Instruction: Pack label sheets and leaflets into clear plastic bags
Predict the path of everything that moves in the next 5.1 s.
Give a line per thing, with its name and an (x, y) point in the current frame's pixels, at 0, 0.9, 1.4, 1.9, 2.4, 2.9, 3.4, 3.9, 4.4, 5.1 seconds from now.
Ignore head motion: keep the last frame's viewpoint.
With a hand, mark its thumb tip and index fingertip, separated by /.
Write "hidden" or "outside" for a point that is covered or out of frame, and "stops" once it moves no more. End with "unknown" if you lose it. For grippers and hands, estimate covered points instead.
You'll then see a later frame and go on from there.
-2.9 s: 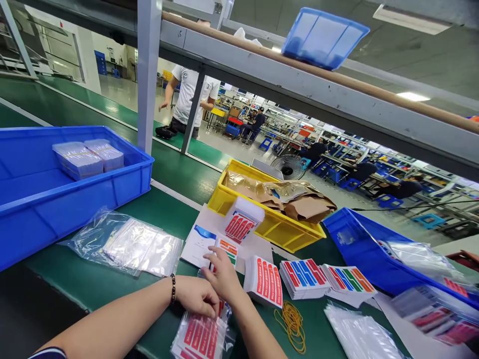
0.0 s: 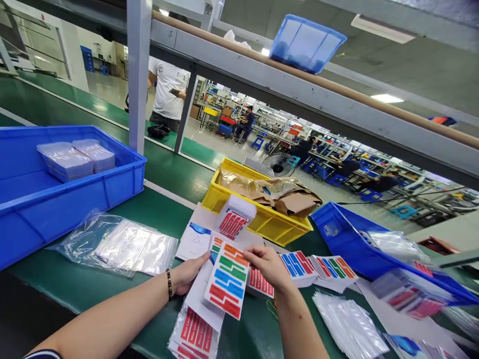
clear plastic bag: (198, 328) (212, 321) (214, 321) (213, 323) (212, 324) (212, 323) (209, 318) (207, 320) (205, 321) (204, 314)
white and blue leaflet: (202, 295) hidden hidden hidden hidden hidden hidden hidden (232, 283) (253, 272)
multicolour label sheet: (228, 279) (215, 281) (217, 282) (215, 282) (215, 282) (215, 278) (217, 247) (220, 250) (230, 248) (244, 246)
red label sheet: (260, 281) (260, 281) (260, 281) (260, 270) (261, 272) (263, 270) (216, 272) (214, 277) (212, 284) (233, 271)
left hand: (213, 253)/(223, 265) (220, 268)/(216, 270) (223, 267)/(218, 269) (222, 268)/(216, 270) (221, 268)/(217, 269) (220, 266)/(218, 267) (216, 256)/(219, 263) (220, 268)/(219, 267) (222, 273)/(222, 273) (217, 281)/(217, 283)
right hand: (242, 254)/(242, 260) (258, 290)/(258, 277) (251, 279)/(257, 278) (260, 280)/(262, 281) (267, 274)/(276, 290) (276, 271)/(278, 282) (229, 272)/(231, 281) (226, 270)/(227, 277) (230, 273)/(228, 265) (248, 265)/(248, 259)

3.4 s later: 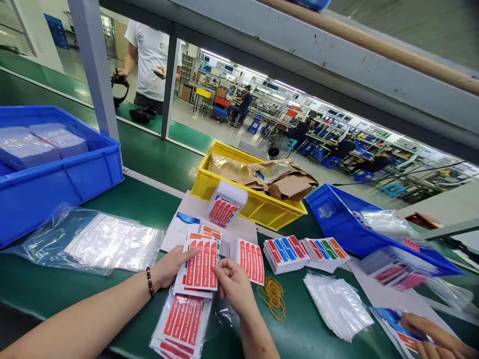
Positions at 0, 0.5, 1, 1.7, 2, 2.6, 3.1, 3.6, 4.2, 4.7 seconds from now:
white and blue leaflet: hidden hidden (216, 277) (240, 262) (226, 267) hidden hidden hidden hidden hidden
multicolour label sheet: (201, 239) (203, 242) (215, 239) (231, 236) (215, 245) hidden hidden hidden hidden hidden
red label sheet: (201, 264) (199, 269) (197, 277) (220, 261) (206, 273) (188, 310) (185, 313) (182, 313) (186, 311) (186, 311)
left hand: (199, 248)/(205, 255) (203, 262)/(205, 259) (204, 268)/(208, 265) (200, 276)/(201, 277) (200, 272)/(201, 274) (200, 267)/(195, 271) (201, 270)/(200, 273) (196, 260)/(202, 250) outside/(215, 306) (155, 252)/(149, 256)
right hand: (213, 264)/(218, 272) (211, 262)/(214, 268) (215, 266)/(214, 256) (235, 256)/(236, 248) (221, 264)/(226, 247) (209, 275)/(207, 263) (203, 271)/(205, 277) (211, 266)/(210, 255) (217, 263)/(219, 250) (218, 265)/(219, 254)

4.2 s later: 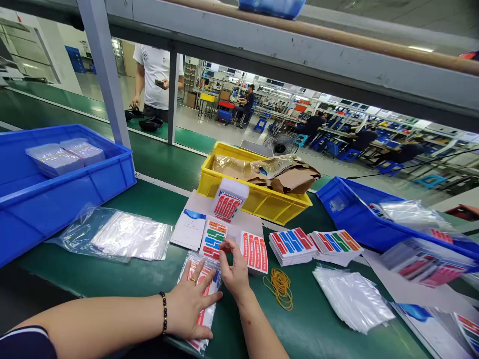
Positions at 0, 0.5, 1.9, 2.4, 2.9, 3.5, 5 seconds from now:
clear plastic bag: hidden (147, 235) hidden hidden (195, 285) (193, 289) (190, 292)
white and blue leaflet: (189, 229) (189, 229) (189, 229) (189, 229) (189, 229) (189, 229) (215, 260)
left hand: (209, 340)/(223, 293) (166, 243)/(161, 248) unknown

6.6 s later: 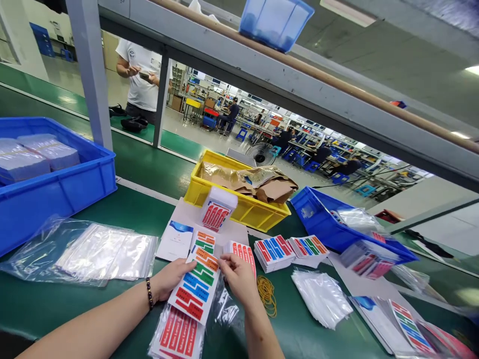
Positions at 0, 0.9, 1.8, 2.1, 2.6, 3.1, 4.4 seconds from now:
clear plastic bag: (189, 324) (209, 316) (193, 313) (186, 313) stops
white and blue leaflet: hidden hidden (213, 279) (234, 262) (236, 262) hidden hidden
multicolour label sheet: (196, 284) (196, 280) (204, 245) (215, 244) (231, 242) hidden hidden
red label sheet: (243, 255) (244, 259) (197, 270) (213, 259) (217, 260) (182, 310) (185, 312)
left hand: (201, 262)/(204, 269) (199, 260)/(202, 266) (200, 263)/(203, 262) (200, 270)/(200, 270) (197, 277)/(196, 281) (198, 265)/(198, 269) (192, 265)/(197, 254)
right hand: (222, 257)/(222, 261) (248, 257)/(257, 266) (213, 264)/(218, 256) (230, 258)/(229, 253) (232, 258)/(231, 252) (208, 279)/(204, 280) (206, 269)/(205, 261)

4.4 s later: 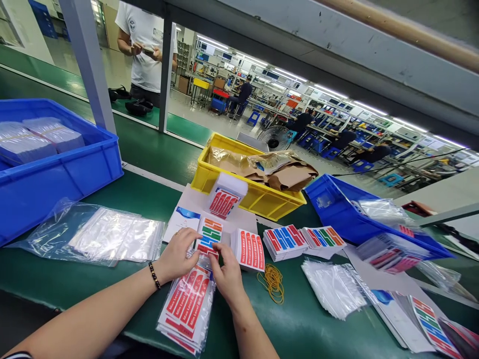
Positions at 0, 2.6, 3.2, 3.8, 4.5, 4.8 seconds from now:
clear plastic bag: hidden (187, 275) (193, 274) (191, 287) (195, 295) (196, 298)
left hand: (198, 251)/(203, 241) (204, 255)/(199, 261) (200, 241)/(189, 250) (197, 254)/(193, 258) (199, 274)/(193, 274) (200, 277)/(196, 278)
right hand: (212, 255)/(211, 247) (207, 256)/(202, 260) (202, 257)/(201, 248) (214, 251)/(214, 257) (196, 221)/(200, 212) (199, 206)/(203, 210)

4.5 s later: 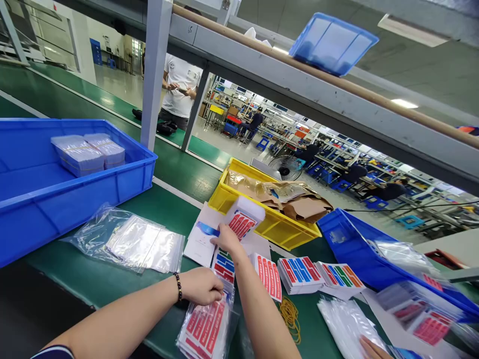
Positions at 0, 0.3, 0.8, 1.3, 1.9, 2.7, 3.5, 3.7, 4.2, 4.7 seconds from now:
clear plastic bag: (213, 320) (214, 324) (211, 320) (209, 322) (210, 312) (210, 311) (225, 318) (229, 320) (238, 324) (246, 322)
white and blue leaflet: (202, 241) (203, 241) (200, 242) (201, 241) (215, 230) (212, 255) (224, 297) (222, 302) (222, 296) hidden
multicolour label sheet: (224, 265) (224, 265) (224, 265) (224, 265) (224, 265) (224, 265) (226, 251) (224, 254) (236, 238) (219, 289)
left hand: (217, 297)/(211, 297) (218, 301)/(214, 302) (219, 304)/(212, 303) (219, 307)/(211, 304) (224, 294)/(221, 292) (223, 277)/(223, 280) (227, 288)/(229, 288) (222, 295)/(229, 295) (221, 282)/(226, 284) (227, 267)/(231, 277)
right hand: (213, 241)/(217, 232) (218, 226)/(221, 231) (196, 257)/(203, 221) (195, 267)/(198, 246) (227, 225)/(227, 233) (227, 272)/(221, 264) (234, 254)/(235, 246) (234, 254)/(234, 243) (255, 232)/(253, 234) (241, 265)/(241, 269)

